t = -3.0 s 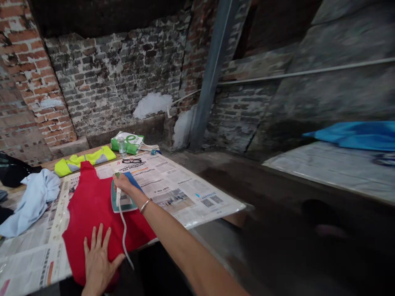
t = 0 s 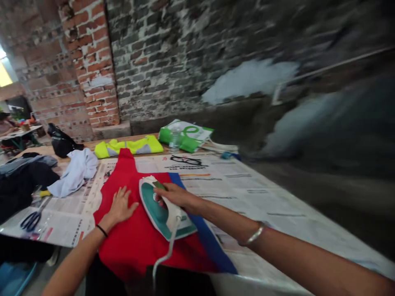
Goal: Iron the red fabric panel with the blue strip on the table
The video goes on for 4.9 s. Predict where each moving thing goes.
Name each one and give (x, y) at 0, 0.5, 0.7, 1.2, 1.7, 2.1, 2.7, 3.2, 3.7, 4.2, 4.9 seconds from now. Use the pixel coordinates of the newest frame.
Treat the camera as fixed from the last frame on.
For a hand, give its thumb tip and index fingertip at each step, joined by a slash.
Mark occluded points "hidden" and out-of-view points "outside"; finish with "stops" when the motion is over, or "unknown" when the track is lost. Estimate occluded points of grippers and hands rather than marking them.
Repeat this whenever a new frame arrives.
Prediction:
teal and white steam iron: (164, 210) (164, 196) (171, 217) (165, 208) (161, 218) (190, 206) (133, 208) (147, 231) (136, 234) (151, 239) (166, 188)
left hand: (136, 197)/(129, 188) (140, 207)/(132, 192) (140, 206)/(132, 191) (112, 232)/(106, 215) (111, 235)/(104, 217) (111, 234)/(104, 217) (111, 234)/(104, 220) (105, 229)/(103, 218) (91, 223)/(83, 208) (100, 222)/(95, 210) (149, 244)/(147, 223)
right hand: (149, 189)/(155, 196) (153, 173)/(154, 181) (160, 192)/(164, 201) (150, 188)/(158, 197) (144, 201)/(159, 205) (172, 186)/(180, 195) (121, 191)/(126, 201) (140, 229)/(151, 222) (130, 234)/(136, 226) (136, 218)/(145, 223) (155, 170)/(159, 182)

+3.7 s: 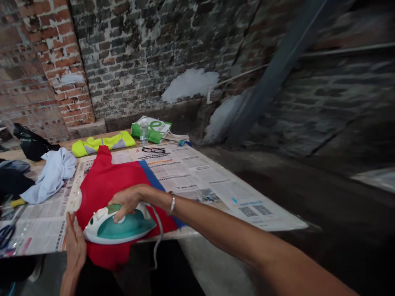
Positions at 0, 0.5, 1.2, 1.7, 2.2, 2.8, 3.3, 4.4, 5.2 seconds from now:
teal and white steam iron: (120, 224) (134, 225) (141, 179) (142, 185) (143, 182) (138, 180) (112, 175) hidden (139, 184)
left hand: (75, 226)/(66, 213) (85, 223)/(78, 212) (133, 232)/(129, 213) (96, 165)/(93, 167) (102, 150)/(99, 151) (101, 190)/(100, 183) (97, 201)/(90, 189) (98, 197)/(90, 189) (96, 195)/(89, 188)
right hand: (115, 226)/(119, 217) (119, 210)/(127, 212) (131, 164)/(135, 174) (131, 173)/(138, 178) (133, 175)/(138, 175) (128, 173)/(130, 173) (104, 172)/(108, 170) unknown

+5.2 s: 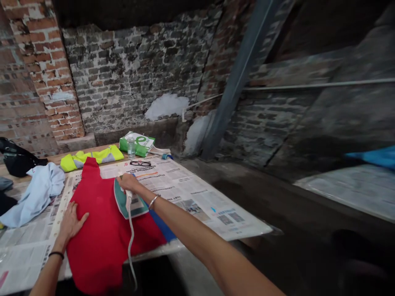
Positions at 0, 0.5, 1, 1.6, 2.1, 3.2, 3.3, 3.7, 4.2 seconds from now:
teal and white steam iron: (130, 199) (131, 201) (126, 196) (139, 228) (119, 237) (130, 236) (123, 239) (113, 244) (144, 226)
left hand: (86, 213)/(79, 205) (85, 213)/(78, 205) (85, 213)/(78, 205) (85, 215)/(79, 206) (83, 261)/(82, 250) (93, 266)/(69, 240) (94, 269)/(65, 240) (93, 271)/(64, 239) (91, 268)/(73, 238)
right hand: (118, 178)/(121, 187) (117, 181)/(121, 192) (114, 177)/(118, 186) (121, 209)/(128, 215) (103, 220)/(110, 221) (124, 234)/(123, 228) (116, 236)/(114, 228) (101, 236)/(102, 225) (132, 213)/(134, 207)

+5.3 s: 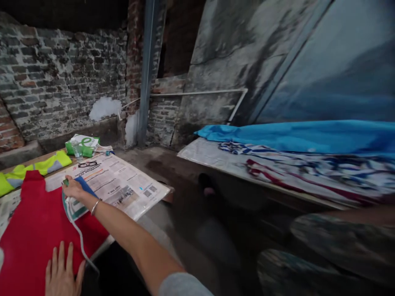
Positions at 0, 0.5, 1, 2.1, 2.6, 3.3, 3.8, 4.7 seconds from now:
teal and white steam iron: (74, 201) (80, 214) hidden (74, 215) (60, 256) (65, 253) (65, 260) (89, 230)
left hand: (77, 263)/(69, 247) (78, 266)/(71, 245) (78, 266)/(74, 247) (41, 281)/(31, 268) (40, 282)/(28, 275) (25, 287)/(8, 279) outside (70, 277)/(72, 264)
right hand: (58, 190)/(65, 179) (68, 201)/(67, 188) unknown

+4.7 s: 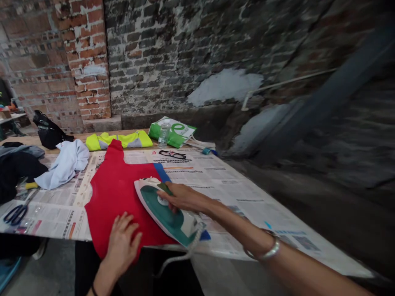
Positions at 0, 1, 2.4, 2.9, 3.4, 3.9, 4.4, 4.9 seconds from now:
teal and white steam iron: (166, 210) (164, 205) (112, 187) (111, 187) (107, 184) (112, 205) (141, 178) (148, 197)
left hand: (134, 232)/(138, 224) (146, 239)/(149, 227) (112, 210)/(102, 192) (115, 198)/(106, 189) (111, 190)/(103, 184) (112, 218)/(105, 211) (143, 187)/(136, 178) (150, 210)/(142, 198)
right hand: (157, 192)/(159, 196) (155, 186)/(159, 188) (141, 173)/(142, 167) (144, 180)/(146, 172) (144, 176)/(146, 168) (144, 174)/(146, 166) (150, 172)/(146, 165) (170, 181)/(163, 174)

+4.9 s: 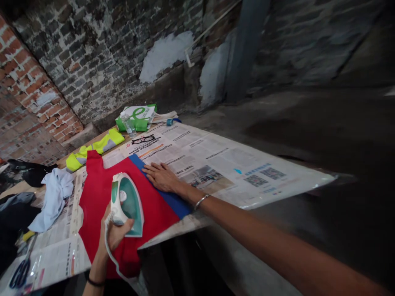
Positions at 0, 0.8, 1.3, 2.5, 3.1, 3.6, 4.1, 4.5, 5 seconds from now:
teal and white steam iron: (127, 206) (119, 218) (114, 226) (94, 236) (110, 246) (118, 238) (124, 231) (89, 207) (100, 248)

